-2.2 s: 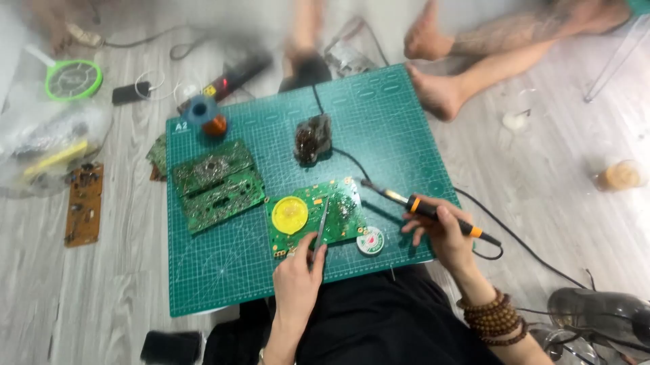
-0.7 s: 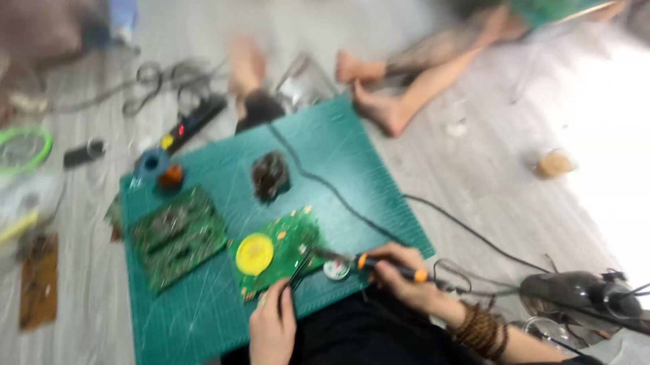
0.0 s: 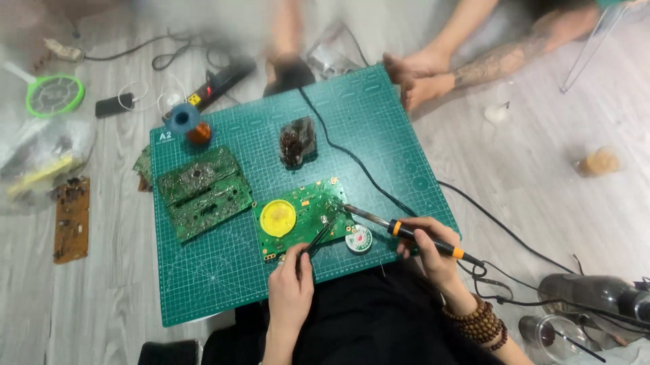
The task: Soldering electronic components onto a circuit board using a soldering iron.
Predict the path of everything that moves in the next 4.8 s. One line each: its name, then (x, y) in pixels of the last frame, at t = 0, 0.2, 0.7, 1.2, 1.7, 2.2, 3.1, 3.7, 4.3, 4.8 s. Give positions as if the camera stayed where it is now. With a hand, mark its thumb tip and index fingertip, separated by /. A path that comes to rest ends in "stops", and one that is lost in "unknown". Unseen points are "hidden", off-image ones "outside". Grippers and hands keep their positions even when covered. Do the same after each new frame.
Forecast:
black and orange soldering iron: (411, 233) (407, 232) (407, 237) (393, 261) (379, 276) (379, 264) (376, 272) (372, 272) (374, 286) (369, 278)
right hand: (415, 232)/(402, 222) (408, 231)/(398, 223) (410, 236)/(402, 228) (389, 262)/(384, 243) (374, 278)/(375, 260) (375, 267)/(377, 253) (372, 275)/(373, 259) (368, 279)/(371, 259) (373, 291)/(373, 274) (366, 282)/(367, 265)

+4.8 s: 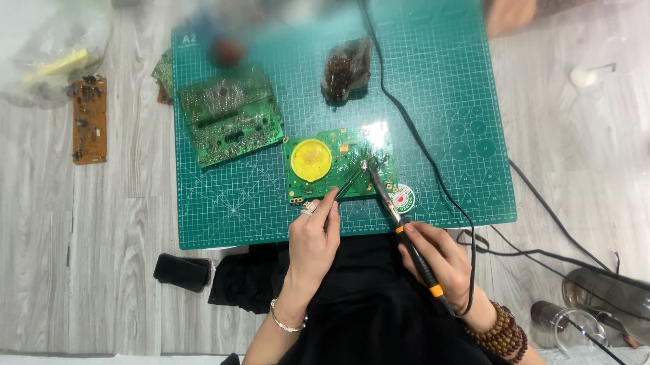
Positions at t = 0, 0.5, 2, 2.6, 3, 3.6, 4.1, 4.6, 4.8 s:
right hand: (403, 243)/(409, 226) (407, 242)/(414, 224) (405, 247)/(409, 228) (407, 255)/(413, 236) (407, 257)/(413, 237) (407, 256)/(413, 235) (401, 247)/(407, 228) (405, 247)/(411, 228) (407, 246)/(415, 227)

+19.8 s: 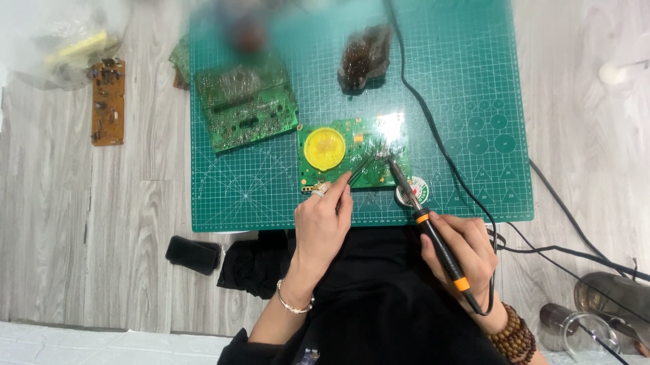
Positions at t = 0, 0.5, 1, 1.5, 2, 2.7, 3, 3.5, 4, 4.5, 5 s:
black and orange soldering iron: (429, 229) (434, 228) (434, 228) (434, 229) (432, 229) (434, 230) (440, 225) (458, 204) (474, 43) outside outside
left hand: (344, 189)/(347, 175) (343, 190)/(347, 175) (344, 191)/(346, 175) (344, 190)/(346, 175) (345, 191)/(347, 175) (346, 187)/(349, 169) (347, 184)/(352, 167) (343, 188)/(347, 171) (336, 192)/(342, 172) (335, 192)/(339, 174) (332, 187)/(335, 170)
right hand: (422, 235)/(432, 216) (426, 236)/(438, 214) (428, 236)/(438, 215) (426, 236)/(437, 216) (425, 237)/(436, 216) (427, 238)/(438, 219) (434, 235)/(443, 214) (451, 212)/(458, 190) (486, 45)/(475, 18) outside outside

